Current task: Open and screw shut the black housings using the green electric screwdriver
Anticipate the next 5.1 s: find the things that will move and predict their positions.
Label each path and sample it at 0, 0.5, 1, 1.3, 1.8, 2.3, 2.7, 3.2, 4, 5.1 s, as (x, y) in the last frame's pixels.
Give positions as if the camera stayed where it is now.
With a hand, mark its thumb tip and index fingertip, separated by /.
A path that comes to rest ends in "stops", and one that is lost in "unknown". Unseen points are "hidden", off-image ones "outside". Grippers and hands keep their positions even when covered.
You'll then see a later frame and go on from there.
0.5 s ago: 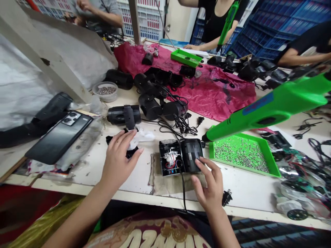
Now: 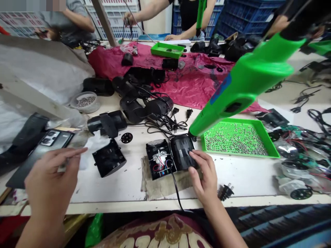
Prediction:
black housing half with wiring and power cord: (160, 159) (160, 159) (159, 160) (159, 160) (158, 160) (159, 160) (159, 160) (160, 159) (153, 166) (155, 164)
black housing cover with bracket: (183, 152) (185, 151) (180, 140) (180, 140) (180, 140) (180, 140) (180, 140) (182, 151) (181, 153) (181, 166)
crumpled white tissue: (111, 144) (102, 143) (99, 157) (99, 157) (104, 145) (96, 151) stops
empty black housing shell: (109, 158) (122, 153) (113, 151) (113, 151) (116, 144) (112, 149) stops
right hand: (191, 167)/(190, 154) (195, 163)/(192, 152) (174, 156)/(169, 153) (170, 156)/(167, 156) (169, 155)/(167, 156) (169, 155)/(168, 155) (172, 156)/(167, 157) (181, 164)/(178, 156) (172, 175)/(168, 170) (181, 188)/(196, 160)

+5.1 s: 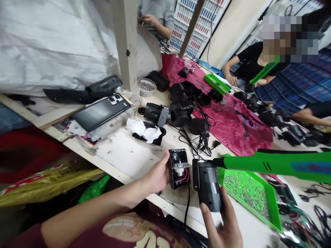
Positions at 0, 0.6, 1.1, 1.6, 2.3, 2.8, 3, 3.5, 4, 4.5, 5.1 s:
black housing half with wiring and power cord: (179, 169) (178, 169) (178, 169) (173, 171) (174, 173) (175, 172) (176, 168) (173, 165) (183, 183) (184, 188) (186, 185)
black housing cover with bracket: (208, 185) (203, 184) (202, 182) (186, 171) (186, 171) (186, 171) (186, 170) (177, 161) (185, 179) (187, 185) (189, 183)
left hand: (167, 150)/(184, 156) (168, 150)/(182, 156) (170, 150)/(185, 156) (171, 149)/(185, 157) (176, 149)/(186, 154) (178, 148)/(187, 155) (193, 166)/(177, 148) (176, 155)/(177, 153) (188, 183)/(185, 154) (190, 188)/(187, 157) (194, 190)/(189, 172)
right hand: (204, 203)/(221, 187) (203, 201)/(214, 188) (193, 204)/(223, 191) (182, 191)/(203, 174) (182, 192)/(199, 174) (182, 190)/(198, 174) (179, 189)/(197, 173) (198, 188)/(199, 178) (194, 187)/(187, 172) (196, 194)/(191, 172) (207, 184)/(205, 174)

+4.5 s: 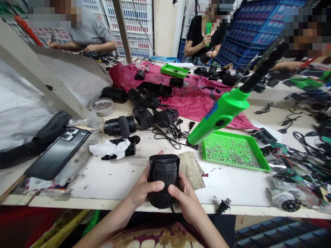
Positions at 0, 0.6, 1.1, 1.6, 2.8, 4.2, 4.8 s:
black housing half with wiring and power cord: (163, 184) (164, 180) (167, 188) (168, 186) (145, 156) (166, 173) (167, 171)
black housing cover with bracket: (163, 180) (165, 176) (169, 184) (169, 182) (145, 152) (167, 169) (167, 168)
left hand: (163, 182)/(162, 152) (169, 181)/(167, 166) (177, 193)/(173, 167) (178, 188)/(172, 166) (144, 151)/(145, 148) (177, 188)/(166, 158) (178, 187)/(168, 156)
right hand: (171, 185)/(168, 165) (178, 170)/(180, 159) (166, 154)/(164, 164) (166, 152)/(162, 158) (195, 170)/(192, 160) (165, 158)/(160, 151) (165, 155)/(162, 154)

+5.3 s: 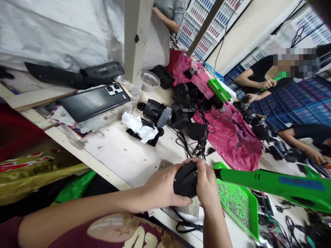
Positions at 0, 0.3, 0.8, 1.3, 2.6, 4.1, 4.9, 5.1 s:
black housing half with wiring and power cord: (185, 183) (185, 185) (185, 184) (185, 184) (187, 196) (185, 190) (181, 190) (182, 188)
black housing cover with bracket: (187, 180) (187, 181) (187, 181) (187, 181) (190, 193) (188, 185) (183, 186) (184, 185)
left hand: (188, 203)/(190, 165) (187, 203)/(188, 172) (187, 204)/(189, 174) (190, 204)/(191, 167) (184, 219)/(193, 175) (190, 206)/(191, 177) (193, 192)/(189, 171) (194, 193)/(190, 171)
right hand: (200, 161)/(186, 161) (215, 179)/(196, 162) (204, 173)/(188, 163) (199, 164)/(187, 165) (193, 210)/(201, 177) (213, 196)/(204, 166) (204, 180)/(198, 160) (203, 180)/(199, 160)

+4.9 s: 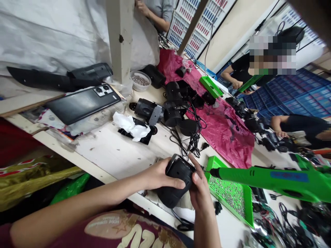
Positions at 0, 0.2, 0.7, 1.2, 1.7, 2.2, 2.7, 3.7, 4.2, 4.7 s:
black housing half with wiring and power cord: (174, 185) (176, 182) (175, 178) (174, 165) (175, 172) (174, 172) (177, 171) (178, 176) (172, 169) (169, 168)
black housing cover with bracket: (176, 180) (177, 179) (176, 174) (175, 162) (179, 169) (178, 171) (182, 170) (184, 176) (178, 167) (192, 177)
left hand: (185, 185)/(183, 166) (186, 186)/(183, 165) (186, 171)/(181, 157) (177, 148)/(177, 151) (171, 150)/(179, 151) (177, 163)/(178, 150) (181, 175)/(178, 147) (182, 198)/(187, 153) (174, 150)/(173, 143) (166, 146)/(177, 156)
right hand: (195, 172)/(190, 155) (195, 172)/(192, 155) (192, 161)/(192, 151) (191, 171)/(190, 156) (181, 178)/(191, 159) (177, 181)/(193, 160) (177, 184)/(197, 165) (185, 192)/(191, 165) (173, 176)/(195, 155) (184, 183)/(199, 166)

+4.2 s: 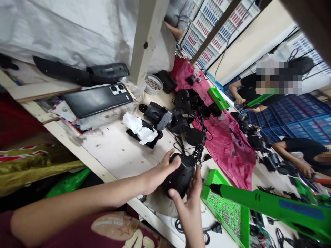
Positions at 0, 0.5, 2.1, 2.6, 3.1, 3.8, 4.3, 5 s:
black housing half with wiring and power cord: (175, 177) (172, 176) (169, 189) (170, 188) (170, 190) (170, 178) (171, 178) (170, 171)
black housing cover with bracket: (180, 176) (193, 188) (194, 172) (194, 172) (194, 172) (195, 183) (195, 182) (192, 183)
left hand: (181, 159)/(177, 151) (172, 153)/(181, 164) (169, 164)/(175, 178) (171, 165)/(173, 167) (173, 163)/(177, 176) (171, 155)/(178, 164) (169, 155)/(182, 167) (163, 149)/(179, 158)
right hand: (175, 185)/(199, 166) (186, 194)/(202, 178) (188, 177)/(183, 175) (198, 181)/(195, 176) (190, 177)/(187, 179) (198, 193)/(195, 186) (196, 192)/(192, 185) (188, 194)/(199, 182)

